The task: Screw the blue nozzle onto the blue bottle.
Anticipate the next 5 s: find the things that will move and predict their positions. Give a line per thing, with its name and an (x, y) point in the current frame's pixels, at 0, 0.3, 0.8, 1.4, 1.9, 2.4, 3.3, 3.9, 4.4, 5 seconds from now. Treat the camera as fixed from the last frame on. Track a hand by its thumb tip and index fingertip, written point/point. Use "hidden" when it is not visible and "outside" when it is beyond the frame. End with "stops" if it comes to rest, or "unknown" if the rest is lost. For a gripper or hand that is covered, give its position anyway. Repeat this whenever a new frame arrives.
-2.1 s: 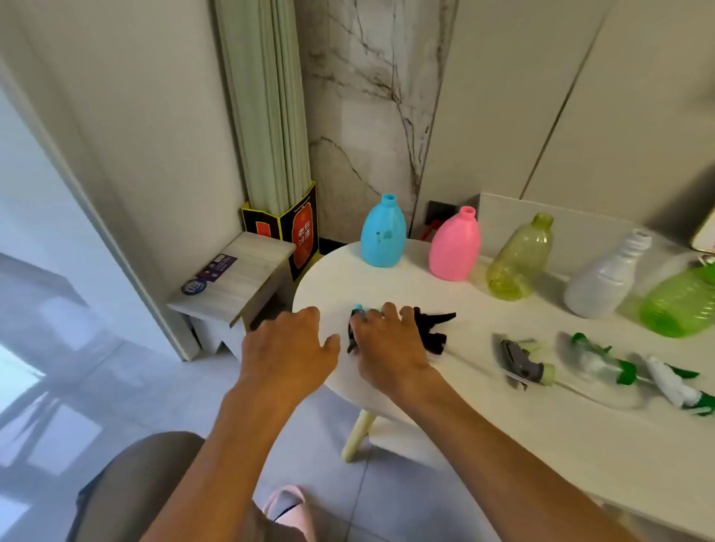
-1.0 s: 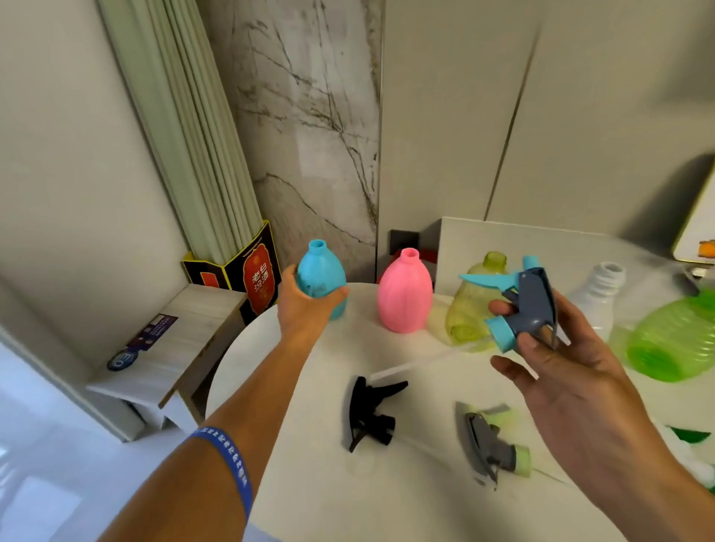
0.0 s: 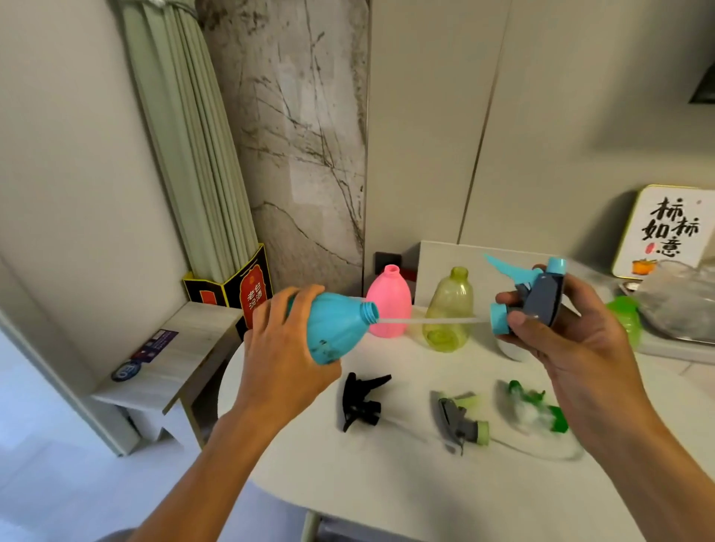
blue bottle: (327, 326) (341, 325) (395, 345) (400, 362) (391, 361) (388, 355) (437, 407) (450, 407) (467, 398) (447, 384)
blue and gray spray nozzle: (535, 297) (554, 297) (495, 329) (490, 332) (478, 331) (480, 374) (491, 297) (495, 305) (502, 295) (469, 292)
left hand: (342, 364)/(320, 289) (350, 364)/(333, 288) (397, 385)/(391, 306) (405, 407)/(400, 319) (395, 410)/(397, 320) (391, 392)/(392, 309) (444, 415)/(452, 368) (460, 443)/(462, 361) (483, 449)/(458, 351) (477, 430)/(442, 343)
right hand: (519, 317)/(534, 267) (532, 314)/(551, 265) (462, 345)/(477, 321) (465, 349)/(500, 282) (464, 376)/(464, 312) (460, 366)/(458, 331) (493, 328)/(468, 311) (486, 322)/(455, 313) (491, 315)/(468, 312) (453, 316)/(436, 302)

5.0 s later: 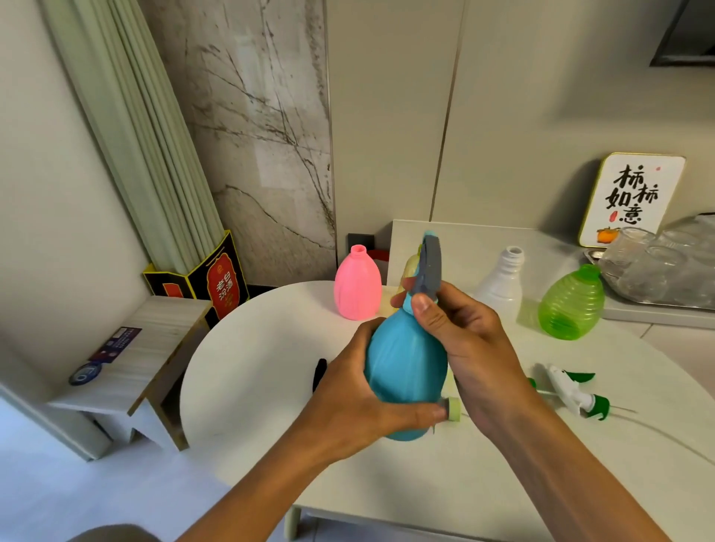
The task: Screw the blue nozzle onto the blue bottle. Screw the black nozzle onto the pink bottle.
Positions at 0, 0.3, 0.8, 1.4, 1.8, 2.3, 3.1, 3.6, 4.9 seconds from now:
blue bottle: (406, 369) (307, 298) (285, 284) stops
blue and gray spray nozzle: (427, 269) (296, 217) (279, 230) stops
pink bottle: (357, 285) (357, 285) (357, 285) (357, 285) (357, 285) (361, 282) (365, 260) (326, 309) (358, 330)
black spray nozzle: (320, 373) (320, 373) (320, 373) (320, 373) (323, 391) (472, 271) (566, 247) (521, 258) (432, 289)
left hand: (442, 411)/(406, 324) (343, 319)/(297, 266) (300, 300)/(271, 265) (257, 334)/(248, 315) (271, 326)/(276, 319) (369, 293)/(340, 251) (381, 290)/(347, 236) (337, 349)/(313, 273) (370, 377)/(367, 285)
right hand: (413, 295)/(398, 282) (373, 334)/(379, 300) (360, 351)/(354, 335) (351, 385)/(341, 354) (336, 393)/(333, 381) (485, 277)/(488, 271) (537, 282)/(565, 240) (483, 296)/(522, 237) (411, 337)/(418, 303)

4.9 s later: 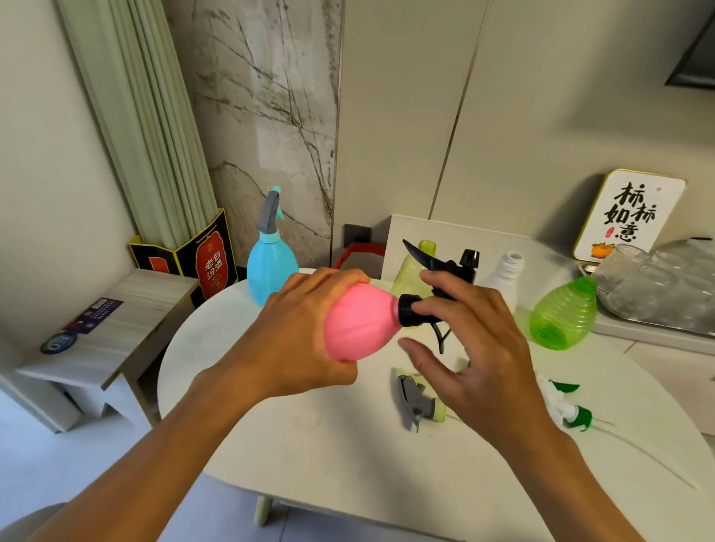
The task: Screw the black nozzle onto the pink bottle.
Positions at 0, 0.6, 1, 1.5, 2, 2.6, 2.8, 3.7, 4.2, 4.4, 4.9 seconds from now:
pink bottle: (355, 322) (352, 335) (365, 333) (408, 406) (412, 398) (422, 364) (423, 357) (373, 307) (357, 280) stops
black spray nozzle: (442, 286) (429, 340) (444, 373) (456, 282) (455, 276) (472, 268) (473, 265) (378, 241) (360, 229) (355, 225) (355, 224)
left hand: (361, 371)/(365, 276) (348, 379)/(367, 290) (357, 379)/(379, 295) (406, 428)/(443, 353) (427, 409)/(440, 346) (458, 413)/(424, 313) (462, 405)/(423, 311) (405, 330)/(359, 268) (375, 295)/(339, 252) (371, 294)/(336, 252) (372, 303)/(328, 258)
right hand: (407, 333)/(417, 300) (400, 346)/(404, 334) (417, 334)/(421, 346) (468, 315)/(424, 296) (468, 300)/(433, 295) (464, 291)/(437, 287) (459, 286)/(435, 284) (411, 319)/(416, 292) (425, 331)/(426, 320) (432, 321)/(431, 313) (435, 325)/(439, 304)

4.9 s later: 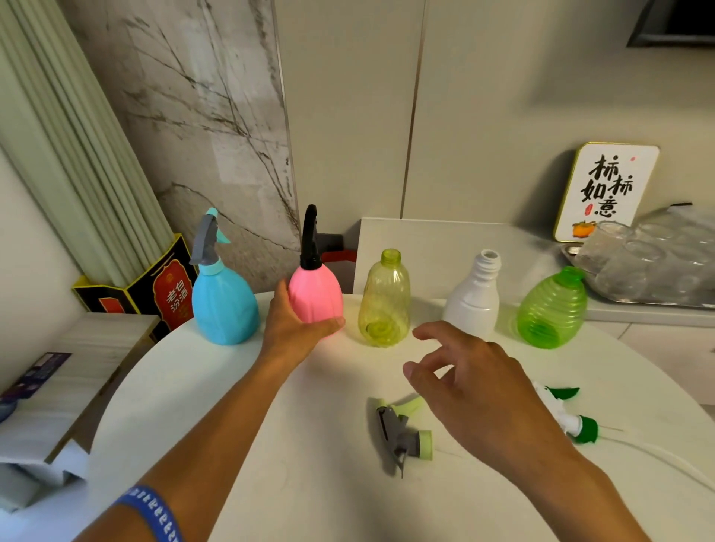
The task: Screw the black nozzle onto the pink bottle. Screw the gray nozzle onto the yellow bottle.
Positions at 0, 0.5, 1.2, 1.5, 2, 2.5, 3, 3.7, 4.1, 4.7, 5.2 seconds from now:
translucent yellow bottle: (385, 301) (385, 301) (372, 294) (352, 344) (357, 349) (349, 351) (340, 384) (343, 383) (345, 383) (373, 396) (371, 395)
gray and light green spray nozzle: (401, 435) (401, 435) (401, 435) (401, 435) (396, 429) (535, 299) (622, 289) (646, 287) (627, 291) (488, 334) (480, 328)
left hand: (340, 325)/(286, 280) (315, 359)/(281, 315) (356, 376)/(318, 299) (398, 395)/(344, 293) (400, 394)/(343, 306) (384, 395)/(337, 320) (358, 427)/(323, 346) (359, 426)/(326, 348) (363, 425)/(328, 347) (390, 446)/(366, 359) (389, 445)/(365, 358)
right hand: (402, 357)/(406, 328) (396, 315)/(441, 260) (351, 291)/(387, 269) (337, 388)/(346, 314) (414, 442)/(413, 414) (510, 329)/(509, 313) (617, 291)/(600, 285) (632, 283)/(614, 281) (615, 290)/(601, 288) (476, 359)/(495, 298) (462, 369)/(489, 290)

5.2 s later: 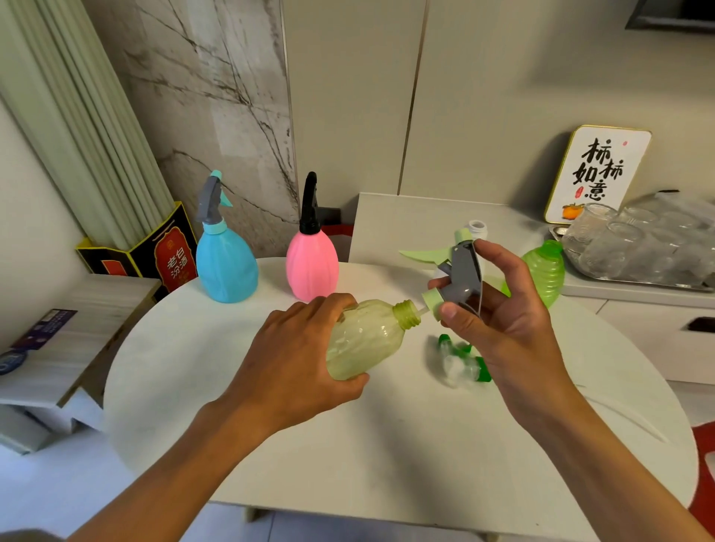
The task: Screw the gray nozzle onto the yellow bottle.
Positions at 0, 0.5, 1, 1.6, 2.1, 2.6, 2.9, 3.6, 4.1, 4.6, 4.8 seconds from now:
translucent yellow bottle: (361, 340) (366, 336) (366, 340) (370, 342) (349, 359) (304, 392) (288, 406) (313, 378) (330, 366) (333, 365) (337, 367)
gray and light green spray nozzle: (457, 276) (503, 249) (449, 279) (452, 298) (439, 342) (400, 380) (394, 383) (413, 361) (422, 362) (424, 365) (427, 371)
left hand: (374, 380)/(356, 307) (381, 379)/(359, 305) (381, 380)/(359, 306) (379, 381)/(362, 308) (361, 402)/(364, 322) (312, 441)/(340, 361) (305, 451)/(333, 374) (320, 426)/(343, 337) (330, 412)/(345, 323) (333, 409)/(349, 324) (334, 412)/(350, 327)
right hand: (440, 311)/(468, 246) (472, 285)/(522, 222) (434, 318)/(465, 242) (423, 315)/(431, 282) (436, 355)/(434, 320) (400, 391)/(380, 365) (385, 383)/(370, 370) (388, 379)/(382, 348) (386, 374)/(388, 319) (388, 373)/(393, 312) (392, 364)/(394, 318)

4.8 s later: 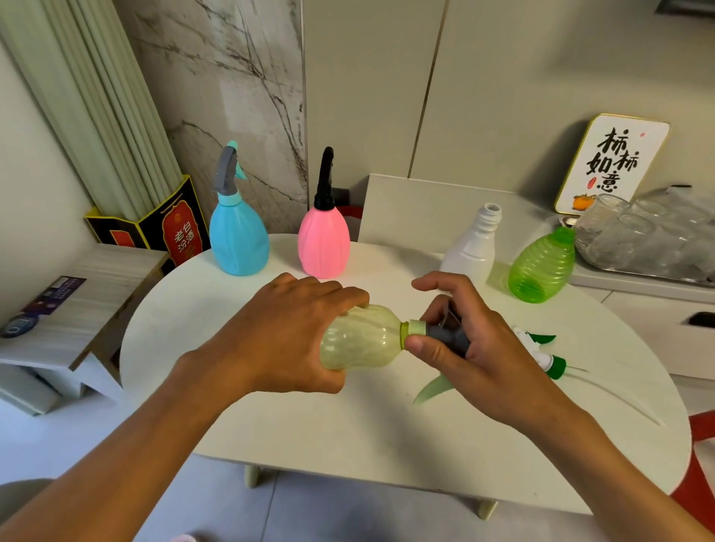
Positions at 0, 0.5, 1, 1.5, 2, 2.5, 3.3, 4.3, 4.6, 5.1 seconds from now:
translucent yellow bottle: (352, 338) (356, 339) (362, 341) (377, 413) (388, 419) (388, 387) (373, 320) (399, 238) (400, 245) (400, 243)
gray and light green spray nozzle: (446, 341) (450, 338) (464, 331) (444, 259) (447, 265) (451, 254) (420, 206) (420, 164) (417, 178) (415, 176)
left hand: (349, 380)/(366, 301) (352, 380)/(371, 304) (374, 385)/(383, 313) (391, 404)/(442, 376) (429, 398)/(458, 387) (438, 384)/(439, 348) (423, 315)/(386, 269) (329, 252)/(326, 248) (332, 255)/(331, 252) (332, 263)/(328, 246)
right hand: (410, 334)/(412, 291) (411, 328)/(414, 293) (475, 271)/(437, 275) (446, 308)/(413, 274) (442, 299)/(402, 282) (440, 286)/(422, 283) (400, 231)/(392, 228) (377, 245)/(419, 216) (381, 254)/(416, 224) (381, 265)/(422, 226)

